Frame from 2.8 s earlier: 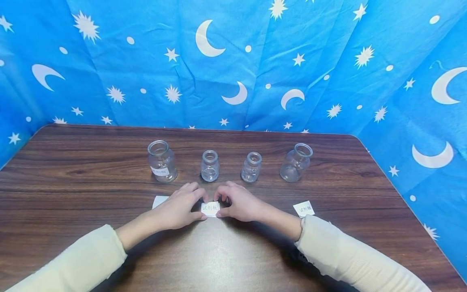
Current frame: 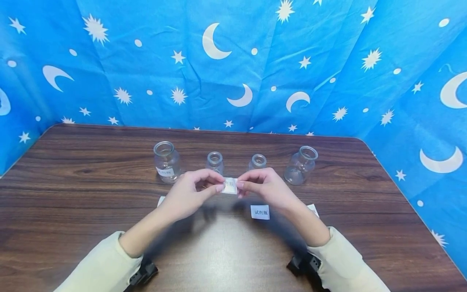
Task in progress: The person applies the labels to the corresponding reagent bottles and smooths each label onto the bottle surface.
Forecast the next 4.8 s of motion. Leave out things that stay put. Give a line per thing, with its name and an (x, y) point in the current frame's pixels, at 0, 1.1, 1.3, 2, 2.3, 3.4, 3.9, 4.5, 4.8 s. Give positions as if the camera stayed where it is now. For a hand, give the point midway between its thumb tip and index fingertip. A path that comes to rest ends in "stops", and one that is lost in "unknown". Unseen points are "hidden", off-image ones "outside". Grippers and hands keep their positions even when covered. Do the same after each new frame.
white label with handwriting: (229, 186) (201, 186) (203, 186) (214, 188) (218, 189) (220, 190) (217, 187) (216, 179) (215, 179)
white label backing paper: hidden (226, 197) (217, 214) stops
left hand: (227, 185) (202, 190) (203, 190) (216, 190) (219, 189) (216, 188) (212, 185) (212, 180) (210, 180)
right hand: (239, 185) (238, 194) (234, 198) (224, 191) (225, 191) (228, 191) (227, 187) (228, 180) (226, 180)

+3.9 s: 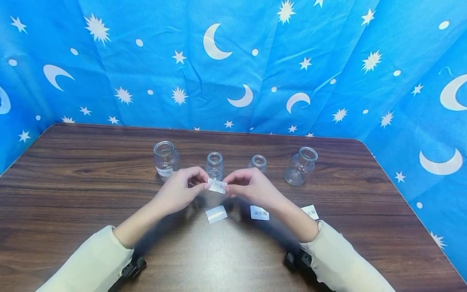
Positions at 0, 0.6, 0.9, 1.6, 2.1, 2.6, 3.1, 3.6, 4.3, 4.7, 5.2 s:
left hand: (212, 185) (212, 180) (210, 180) (209, 179) (210, 179) (211, 178) (211, 171) stops
right hand: (226, 187) (227, 180) (226, 180) (226, 179) (226, 178) (227, 178) (223, 171) (222, 174) stops

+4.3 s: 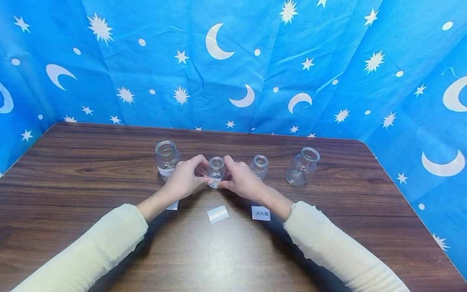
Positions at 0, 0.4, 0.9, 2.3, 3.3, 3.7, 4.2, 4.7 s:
left hand: (214, 174) (215, 174) (215, 174) (216, 176) (216, 177) (217, 173) (212, 178) (247, 205)
right hand: (223, 177) (224, 176) (225, 176) (226, 174) (227, 176) (226, 175) (243, 190) (271, 209)

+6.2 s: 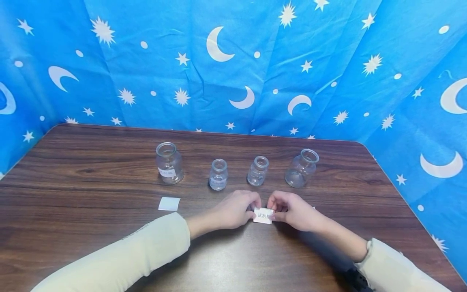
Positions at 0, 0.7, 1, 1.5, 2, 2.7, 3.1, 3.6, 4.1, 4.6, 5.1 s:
white label with handwriting: (263, 216) (258, 202) (257, 203) (259, 198) (260, 200) (249, 200) (237, 193) (247, 194) (255, 199) (256, 195) (259, 191)
white label backing paper: hidden hidden hidden hidden hidden (261, 203) (261, 216) stops
left hand: (260, 212) (253, 197) (251, 197) (248, 187) (258, 199) (248, 198) (237, 194) (247, 196) (255, 199) (250, 196) (254, 193)
right hand: (274, 214) (274, 206) (272, 203) (273, 199) (268, 200) (271, 203) (277, 210) (259, 198) (260, 200) (265, 197) (268, 193)

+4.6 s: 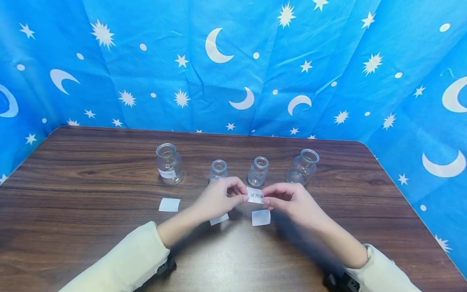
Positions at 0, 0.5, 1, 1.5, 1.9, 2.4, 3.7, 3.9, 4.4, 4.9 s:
white label with handwriting: (255, 195) (259, 192) (261, 187) stops
left hand: (250, 197) (254, 193) (257, 186) (255, 186) (255, 184) (255, 183) (257, 175) stops
right hand: (265, 198) (268, 194) (271, 188) (271, 185) (271, 184) (271, 182) (270, 178) stops

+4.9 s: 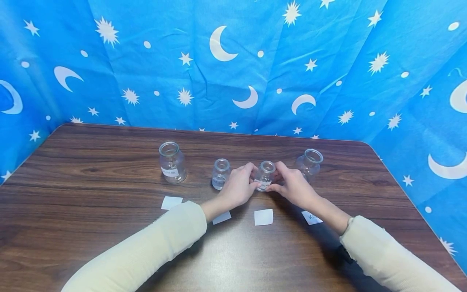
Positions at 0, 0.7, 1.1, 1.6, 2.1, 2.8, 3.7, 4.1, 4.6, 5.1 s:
left hand: (262, 177) (262, 178) (263, 179) (264, 182) (264, 181) (264, 179) (282, 203) (306, 214) (312, 217) (311, 218)
right hand: (270, 179) (273, 177) (275, 177) (275, 178) (275, 179) (274, 180) (316, 209) (316, 212) stops

